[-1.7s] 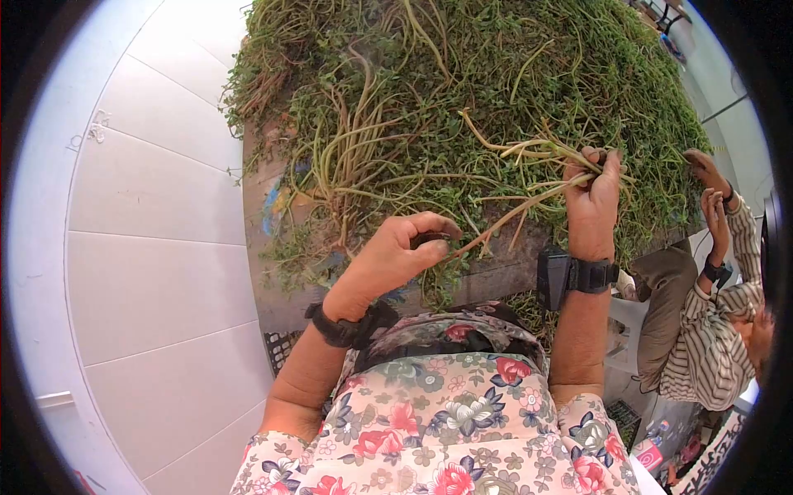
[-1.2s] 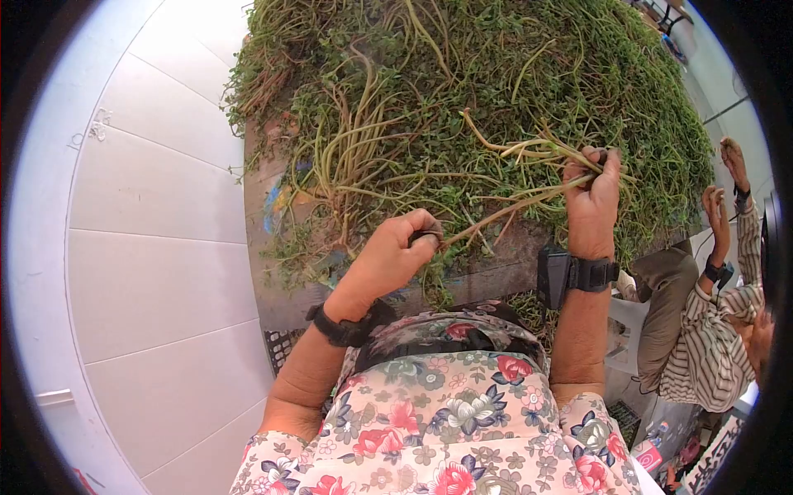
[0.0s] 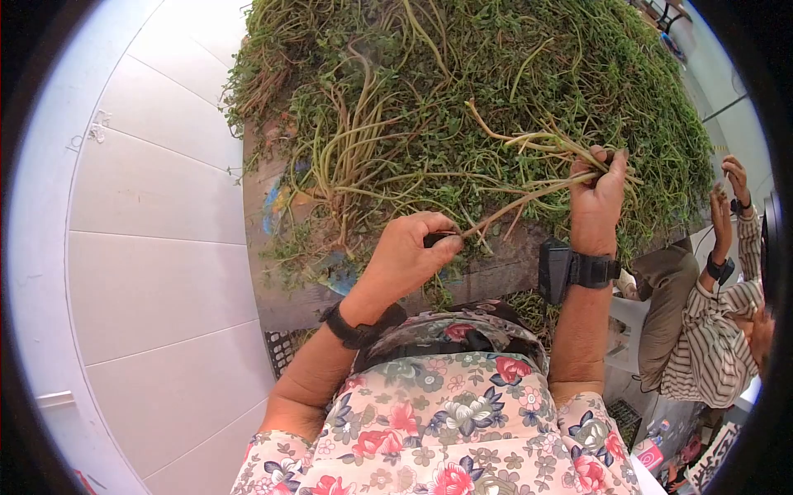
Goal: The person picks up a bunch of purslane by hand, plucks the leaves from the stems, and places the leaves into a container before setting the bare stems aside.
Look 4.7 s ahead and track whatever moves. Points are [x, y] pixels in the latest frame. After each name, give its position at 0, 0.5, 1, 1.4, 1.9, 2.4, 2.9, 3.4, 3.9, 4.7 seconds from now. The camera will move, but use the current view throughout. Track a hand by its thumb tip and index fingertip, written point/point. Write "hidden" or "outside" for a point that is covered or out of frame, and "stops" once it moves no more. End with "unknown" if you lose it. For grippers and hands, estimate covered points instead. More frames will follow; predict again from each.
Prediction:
bunch of bare purslane stems: [576, 163] [582, 165] [601, 164] [606, 154] [587, 160] [581, 162] [546, 158] [543, 160] [345, 193] [409, 208]
handful of purslane leaves: hidden hidden [361, 220] [327, 224] [328, 226] [266, 241] [206, 270] hidden hidden hidden
left hand: [453, 245]/[454, 234] [441, 248]/[443, 249] [356, 192]/[366, 199] [312, 192]/[321, 193] [316, 200]/[317, 211] [256, 216]/[257, 219] [195, 264]/[195, 261] [189, 254]/[202, 259] [206, 229]/[219, 197] [421, 221]/[421, 212]
right hand: [625, 155]/[607, 154] [630, 159]/[613, 157] [667, 150]/[645, 149] [667, 157]/[647, 148] [638, 142]/[622, 144] [634, 142]/[615, 139] [579, 134]/[570, 120] [581, 138]/[567, 129] [369, 179]/[344, 152] [593, 133]/[569, 126]

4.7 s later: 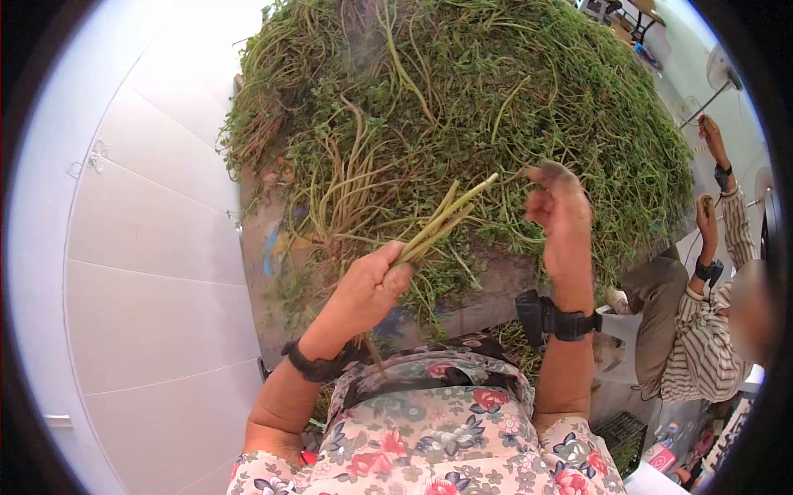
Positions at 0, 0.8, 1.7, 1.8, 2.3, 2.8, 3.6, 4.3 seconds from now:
bunch of bare purslane stems: [403, 255] [332, 228] [311, 269] [314, 270] [319, 274] [320, 270] [275, 284] [271, 286]
left hand: [414, 267]/[414, 258] [341, 233]/[348, 237] [304, 250]/[311, 248] [312, 250]/[318, 250] [318, 247]/[322, 251] [318, 250]/[322, 254] [264, 259]/[273, 260] [261, 265]/[272, 262]
right hand: [565, 173]/[544, 168] [561, 183]/[558, 175] [451, 280]/[449, 243] [491, 252]/[495, 217] [583, 228]/[587, 210] [606, 218]/[605, 188] [442, 270]/[431, 253] [562, 173]/[547, 167]

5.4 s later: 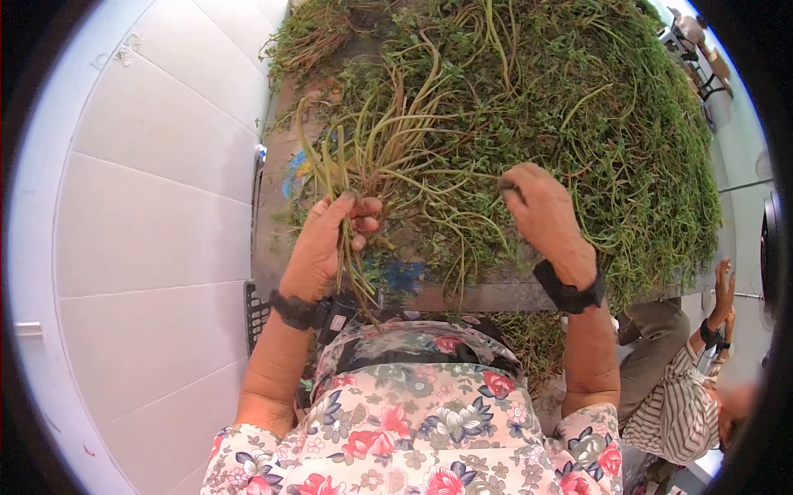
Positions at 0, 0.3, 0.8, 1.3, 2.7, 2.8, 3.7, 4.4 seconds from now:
bunch of bare purslane stems: [343, 217] [367, 201] [384, 182] [389, 169] [388, 168] [388, 169] [348, 156] [373, 164]
thin curved green purslane stem: hidden hidden [524, 166] [497, 180] [448, 199] [446, 200] [380, 214] [413, 222]
left hand: [347, 193]/[358, 200] [374, 190]/[380, 197] [404, 179]/[409, 184] [416, 172]/[421, 178] [418, 169]/[424, 180] [419, 169]/[429, 171] [364, 129]/[380, 136] [391, 137]/[408, 147]
right hand: [513, 190]/[508, 182] [458, 226]/[459, 213] [526, 172]/[514, 180] [506, 179]/[485, 187] [457, 232]/[462, 231] [451, 238]/[457, 236] [486, 215]/[469, 219] [424, 257]/[423, 246]

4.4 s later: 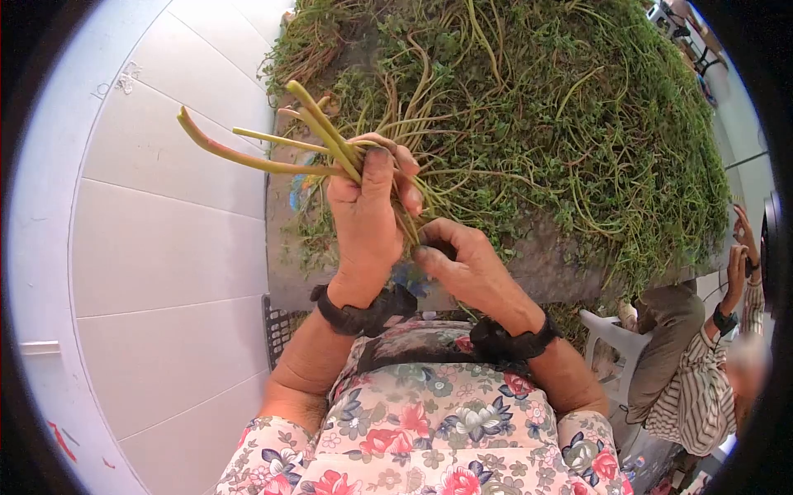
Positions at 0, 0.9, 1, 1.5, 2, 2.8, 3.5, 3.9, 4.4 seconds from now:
bunch of bare purslane stems: [363, 172] [451, 191] [455, 193] [403, 169] [331, 164] [213, 316] [289, 328] hidden hidden
thin curved green purslane stem: [406, 223] [500, 237] [502, 242] [458, 210] [380, 179] hidden hidden hidden hidden
branching leafy purslane bunch: hidden hidden hidden hidden hidden hidden [395, 177] [402, 154] [466, 132]
left hand: [375, 145]/[393, 153] [482, 186]/[492, 198] [485, 190]/[497, 203] [422, 144]/[440, 159] [327, 131]/[343, 137] [208, 300]/[215, 301] [242, 288]/[241, 280] [374, 189]/[367, 176] [414, 185]/[417, 177]
right hand: [421, 256]/[421, 245] [519, 256]/[509, 260] [524, 267]/[512, 271] [601, 268]/[594, 264] [579, 316]/[582, 307] [477, 261]/[472, 251] [469, 261]/[464, 251] [498, 278]/[491, 266] [468, 248]/[452, 241]

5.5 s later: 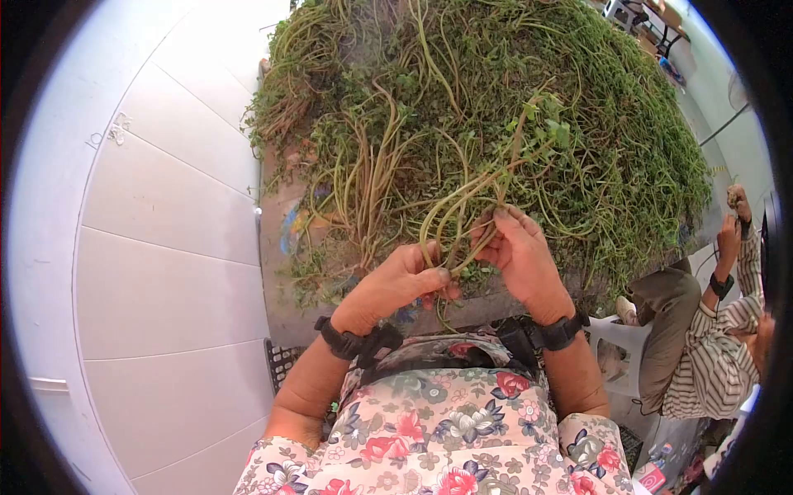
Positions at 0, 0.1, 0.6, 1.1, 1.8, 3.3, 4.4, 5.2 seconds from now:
branching leafy purslane bunch: [473, 196] [476, 197] [485, 188] [483, 170] [476, 167] [453, 187] [448, 204] [460, 226]
left hand: [449, 273]/[458, 272] [448, 271]/[455, 269] [437, 247]/[445, 239] [447, 232]/[447, 227] [450, 231]/[456, 234] [465, 241]/[469, 233] [438, 222]/[431, 221] [442, 246]/[435, 240]
right hand: [500, 211]/[484, 211] [505, 206]/[487, 210] [504, 210]/[488, 218] [495, 194]/[477, 207] [506, 164]/[493, 177] [462, 206]/[454, 211] [449, 209]/[454, 202] [464, 244]/[464, 241]

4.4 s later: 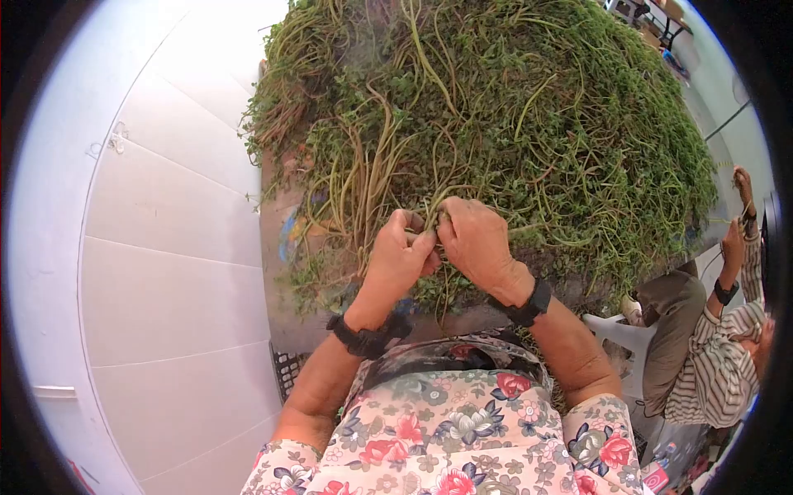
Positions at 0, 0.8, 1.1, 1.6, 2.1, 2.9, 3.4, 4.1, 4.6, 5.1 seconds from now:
branching leafy purslane bunch: [444, 213] [456, 237] [446, 234] [439, 230] [457, 202] [438, 211] [450, 205] [541, 150] [727, 245] [627, 272]
left hand: [432, 233]/[425, 232] [436, 258]/[430, 252] [424, 241]/[417, 238] [420, 236]/[417, 230] [423, 243]/[420, 239] [425, 218]/[434, 220] [404, 208]/[417, 215] [403, 214]/[414, 215] [561, 310]/[575, 283] [600, 330]/[593, 244]
right hand: [444, 219]/[449, 212] [458, 257]/[459, 253] [456, 265]/[459, 260] [452, 246]/[456, 244] [468, 216]/[467, 203] [449, 229]/[453, 225] [454, 217]/[454, 204] [563, 118]/[549, 115] unknown

